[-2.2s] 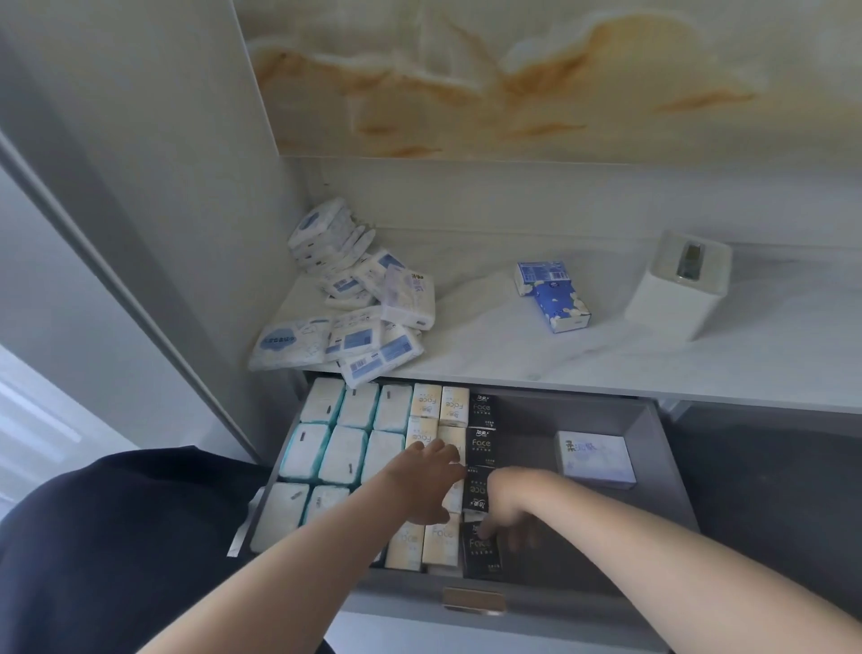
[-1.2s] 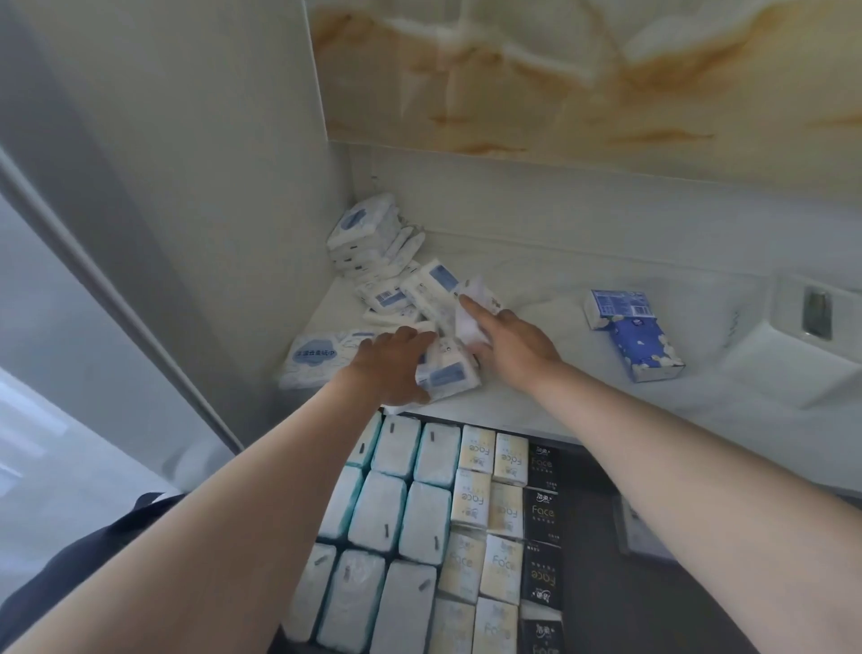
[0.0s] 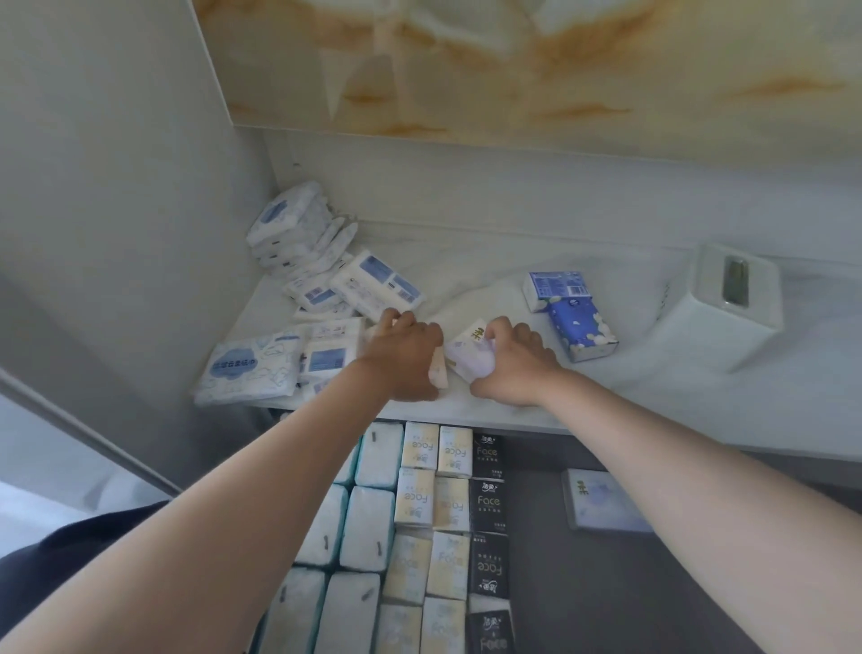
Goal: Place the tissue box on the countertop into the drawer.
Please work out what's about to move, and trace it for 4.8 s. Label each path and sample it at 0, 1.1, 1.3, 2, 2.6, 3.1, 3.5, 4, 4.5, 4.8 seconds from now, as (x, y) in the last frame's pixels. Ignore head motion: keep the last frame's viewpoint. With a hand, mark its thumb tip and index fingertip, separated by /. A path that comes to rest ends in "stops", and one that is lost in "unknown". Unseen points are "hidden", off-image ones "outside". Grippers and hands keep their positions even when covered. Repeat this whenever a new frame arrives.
lavender and white tissue box: (471, 352) (592, 499) (607, 491) (623, 493) stops
bunch of white and blue tissue packs: (291, 363) (291, 363) (291, 363) (291, 363) (316, 363) (348, 357) (376, 380) (493, 408) (561, 505) (530, 486)
left hand: (439, 390)/(434, 342) (466, 526)/(480, 489) (472, 522)/(476, 490) (467, 486)/(477, 462) (269, 409)/(285, 338) (316, 344)/(333, 339) (377, 385)/(344, 351) (482, 410)/(480, 356) (530, 487)/(540, 445) (523, 498)/(532, 459)
right hand: (475, 387)/(487, 339) (628, 521)/(556, 473) (637, 526)/(577, 471) (524, 482)/(507, 483) (325, 350)/(386, 343) (360, 370)/(367, 353) (376, 352)/(382, 355) (497, 422)/(498, 383) (584, 510)/(567, 481) (539, 508)/(538, 470)

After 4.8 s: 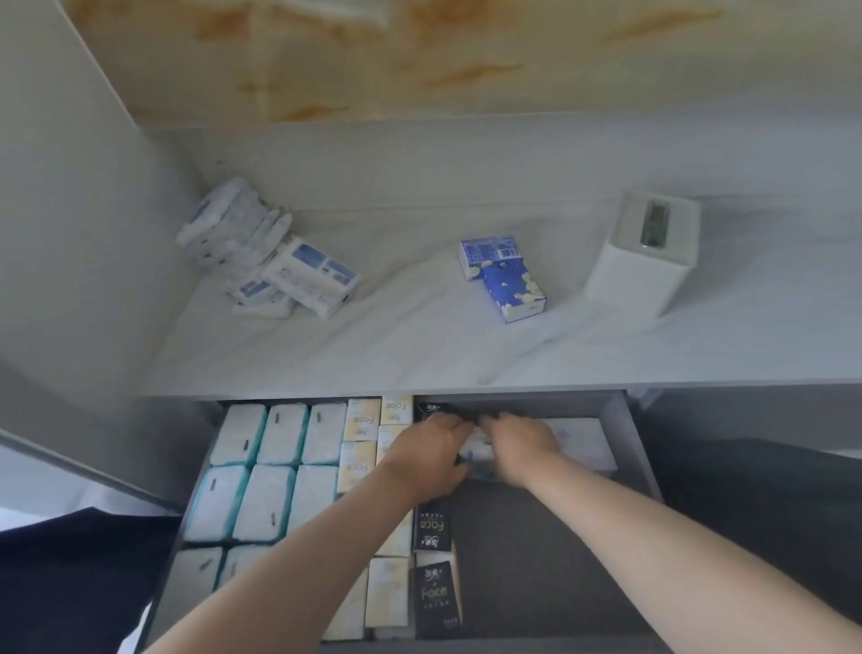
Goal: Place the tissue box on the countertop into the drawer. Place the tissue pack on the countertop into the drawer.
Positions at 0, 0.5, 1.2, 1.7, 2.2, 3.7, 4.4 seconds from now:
bunch of white and blue tissue packs: (477, 448) (485, 443) (488, 427) (476, 426) stops
bunch of white and blue tissue packs: (218, 217) (218, 217) (218, 217) (218, 217) (218, 217) (213, 218) (379, 282)
left hand: (462, 458)/(472, 421) (447, 447)/(459, 428) (456, 452)/(474, 417) (443, 430)/(458, 400) (268, 296)/(267, 269) (185, 236)/(184, 213) (362, 284)/(311, 207)
right hand: (483, 467)/(484, 432) (479, 463)/(488, 450) (504, 453)/(517, 410) (483, 423)/(476, 413) (331, 304)/(318, 289) (192, 218)/(207, 218) (381, 306)/(381, 261)

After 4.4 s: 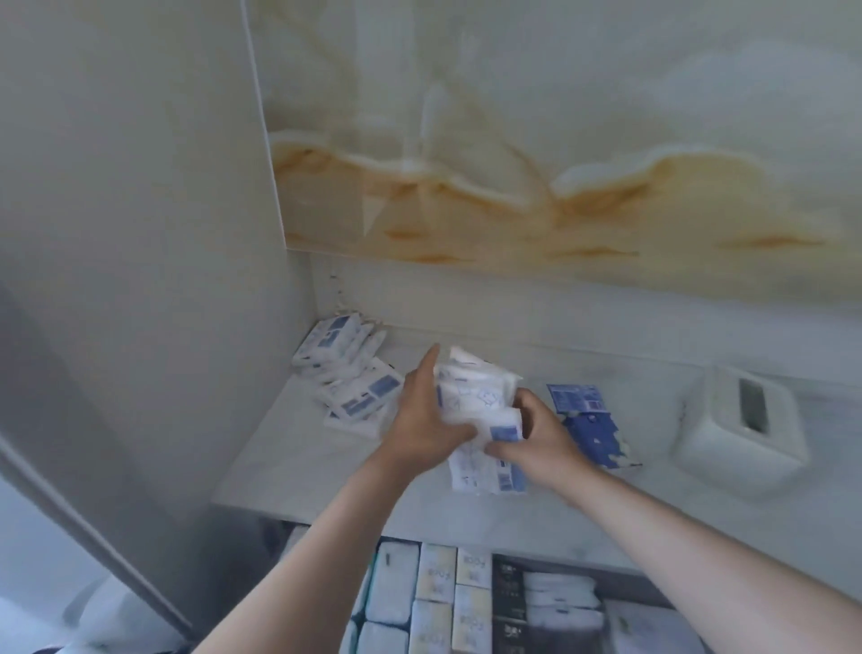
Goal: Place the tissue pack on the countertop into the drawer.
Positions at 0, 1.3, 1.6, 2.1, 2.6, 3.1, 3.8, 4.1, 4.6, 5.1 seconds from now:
bunch of white and blue tissue packs: (481, 422) outside outside outside (577, 648) (572, 653) stops
bunch of white and blue tissue packs: (362, 398) (362, 398) (362, 398) (362, 398) (362, 398) (362, 398) (371, 394) (377, 401) (412, 437) (538, 568)
left hand: (475, 428)/(436, 346) outside/(600, 588) outside/(606, 648) outside/(560, 615) outside/(562, 591) (546, 622)/(557, 572) (355, 405)/(349, 384) (347, 400)/(356, 400) (406, 419)/(387, 413) (522, 538)/(513, 504)
right hand: (487, 452)/(492, 405) outside/(624, 611) outside outside/(607, 624) outside/(599, 608) (570, 596)/(570, 574) (381, 407)/(387, 379) (379, 401)/(406, 374) (423, 453)/(452, 377) (553, 551)/(542, 512)

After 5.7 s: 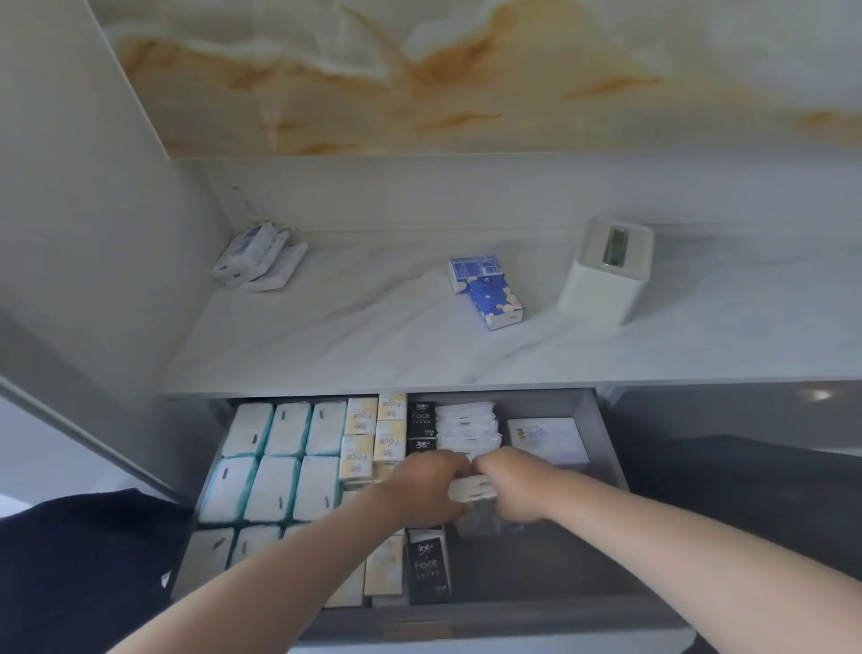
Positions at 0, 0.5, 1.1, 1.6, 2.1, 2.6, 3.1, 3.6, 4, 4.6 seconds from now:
bunch of white and blue tissue packs: (475, 499) (477, 484) (477, 479) stops
bunch of white and blue tissue packs: (248, 252) (248, 252) (248, 252) (248, 252) (248, 248) (263, 254) (292, 267) (386, 307) (416, 325) (406, 325)
bunch of white and blue tissue packs: (276, 268) (276, 268) (276, 268) (276, 268) (281, 263) (280, 274) (303, 279) (380, 297) (399, 309) (408, 297)
left hand: (461, 504)/(470, 481) (445, 492)/(458, 468) (454, 489)/(456, 456) (358, 338)/(358, 322) (261, 275)/(237, 245) (252, 280)/(251, 259) (274, 285)/(247, 264) (361, 312)/(345, 323) (389, 316)/(361, 301) (403, 314)/(389, 304)
right hand: (508, 495)/(490, 489) (493, 497)/(501, 496) (489, 497)/(502, 496) (381, 347)/(381, 335) (280, 274)/(289, 250) (245, 249)/(268, 259) (289, 275)/(298, 273) (398, 310)/(394, 309) (425, 324)/(435, 305) (398, 320)/(431, 251)

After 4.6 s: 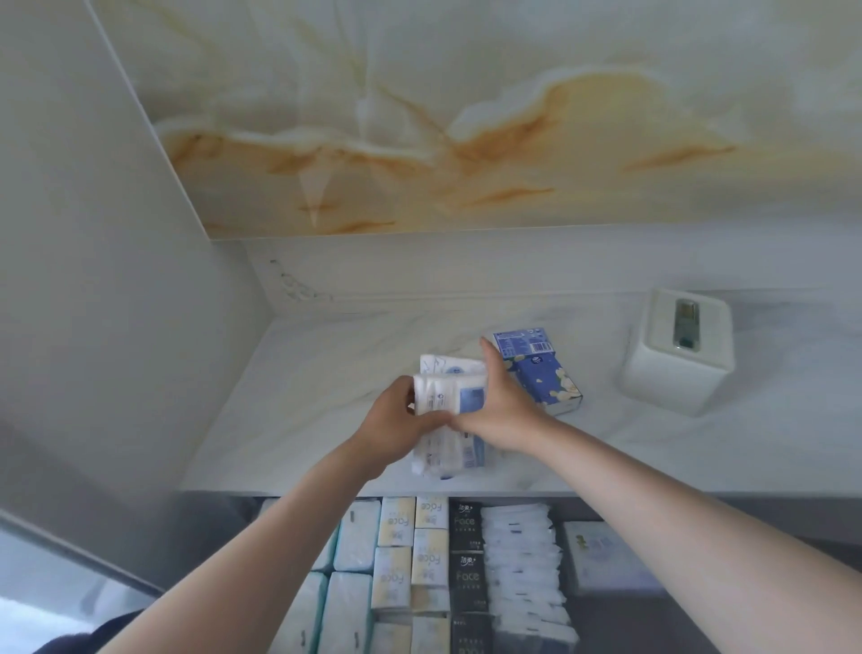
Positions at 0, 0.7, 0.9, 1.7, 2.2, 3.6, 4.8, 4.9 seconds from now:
bunch of white and blue tissue packs: (450, 422) (528, 636) outside (545, 652) stops
bunch of white and blue tissue packs: (451, 384) (460, 414) (460, 414) (460, 414) (460, 414) (552, 574) outside outside
left hand: (447, 411)/(431, 397) (507, 612)/(508, 567) outside outside/(526, 604) (524, 547)/(520, 539) (549, 557)/(536, 534) outside/(560, 620) outside/(558, 622)
right hand: (442, 419)/(477, 337) (543, 626)/(552, 590) outside outside (519, 500)/(514, 506) (559, 552)/(541, 529) outside outside

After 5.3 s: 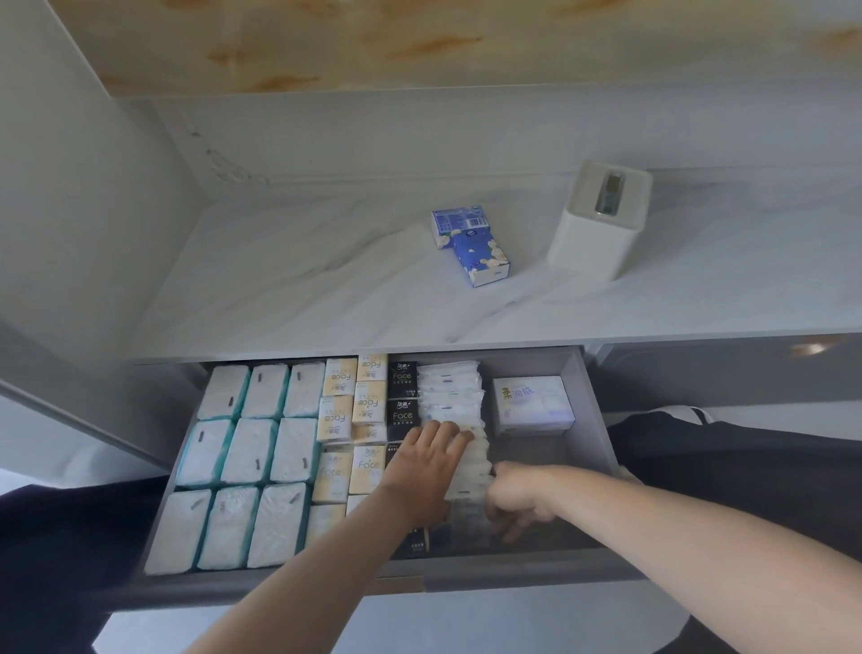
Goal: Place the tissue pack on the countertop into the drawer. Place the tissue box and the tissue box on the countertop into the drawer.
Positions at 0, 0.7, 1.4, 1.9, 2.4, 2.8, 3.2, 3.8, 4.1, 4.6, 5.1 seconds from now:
blue tissue box with white label: (459, 222) (459, 222) (459, 222) (464, 213) (467, 233) (469, 286) (504, 375) (530, 386) (522, 380) (522, 404) (521, 388)
blue floral tissue box: (481, 256) (481, 256) (481, 256) (483, 253) (498, 258) (514, 298) (557, 395) (561, 381) (550, 375) (545, 407) (551, 387)
left hand: (451, 499)/(464, 430) (462, 508)/(468, 424) (472, 439)/(475, 407) (454, 251)/(465, 224) (455, 247)/(454, 233) (468, 316)/(454, 286) (505, 401)/(485, 375) (532, 402)/(520, 374) (535, 381)/(509, 389) (526, 436)/(518, 382) (511, 408)/(510, 385)
right hand: (497, 519)/(479, 506) (489, 516)/(474, 517) (511, 387)/(496, 401) (483, 285)/(471, 255) (504, 282)/(509, 260) (517, 323)/(518, 283) (559, 407)/(566, 374) (561, 390)/(574, 376) (551, 378)/(559, 373) (532, 423)/(542, 373) (559, 419)/(566, 384)

